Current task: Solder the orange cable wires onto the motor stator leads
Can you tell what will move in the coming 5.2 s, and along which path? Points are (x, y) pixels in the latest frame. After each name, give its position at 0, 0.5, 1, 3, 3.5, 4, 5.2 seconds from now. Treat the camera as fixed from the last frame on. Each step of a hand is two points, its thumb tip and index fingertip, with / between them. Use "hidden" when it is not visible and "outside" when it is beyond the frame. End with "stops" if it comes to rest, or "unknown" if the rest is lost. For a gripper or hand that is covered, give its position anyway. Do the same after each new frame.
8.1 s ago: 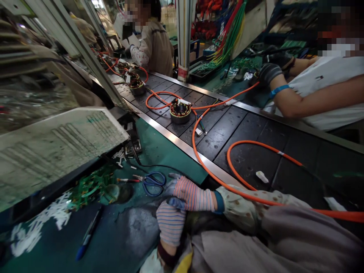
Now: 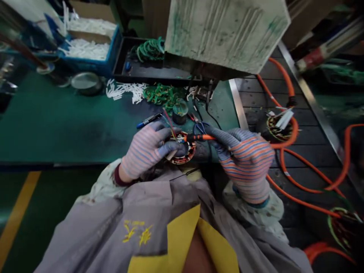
motor stator with orange cable: (181, 149) (179, 147) (178, 147) hidden (178, 130) (173, 151) (164, 140)
soldering iron with black cord: (209, 94) (209, 94) (209, 94) (209, 94) (209, 94) (209, 94) (217, 89)
left hand: (180, 143)/(179, 135) (184, 124)/(181, 123) (168, 102)/(168, 108) unknown
right hand: (211, 143)/(206, 129) (185, 133)/(174, 127) (180, 123)/(182, 128) (313, 159)/(301, 156) unknown

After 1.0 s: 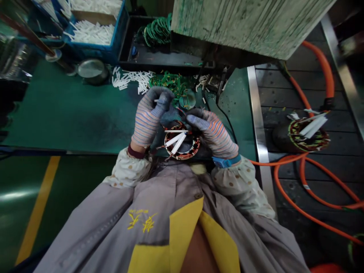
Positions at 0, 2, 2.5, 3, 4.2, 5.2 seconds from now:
motor stator with orange cable: (182, 141) hidden (184, 123) (177, 144) (168, 133) (171, 140)
soldering iron with black cord: (221, 86) (221, 86) (221, 86) (221, 86) (230, 78) (198, 116)
right hand: (184, 118)/(186, 123) (335, 166)/(320, 161) unknown

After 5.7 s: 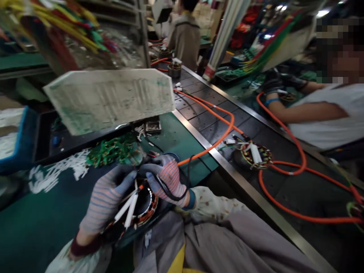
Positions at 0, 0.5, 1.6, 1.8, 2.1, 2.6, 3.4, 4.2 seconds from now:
motor stator with orange cable: (138, 205) (138, 194) stops
soldering iron with black cord: (152, 171) (164, 166) (166, 181) (167, 181) (167, 180) (167, 181) (152, 162) (160, 167)
left hand: (141, 172)/(137, 175) (133, 165)/(130, 168) (135, 166)/(134, 167) (135, 166)/(133, 167) (135, 165)/(133, 166) (135, 165)/(133, 167) (137, 164)/(135, 166) (135, 163)/(133, 162)
right hand: (145, 179)/(140, 172) (153, 171)/(147, 167) (160, 183)/(156, 185) (161, 182)/(156, 184) (160, 183)/(155, 185) (160, 186)/(157, 184) (146, 164)/(141, 158) (150, 170)/(147, 166)

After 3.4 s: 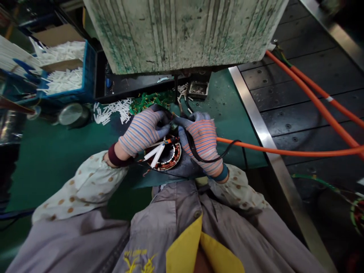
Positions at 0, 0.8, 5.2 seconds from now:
soldering iron with black cord: (183, 127) (190, 136) (185, 130)
left hand: (168, 125)/(166, 125) (167, 123)/(165, 121) (166, 116)/(160, 122)
right hand: (178, 128)/(173, 119) (180, 136)/(178, 130) (173, 127)/(177, 124)

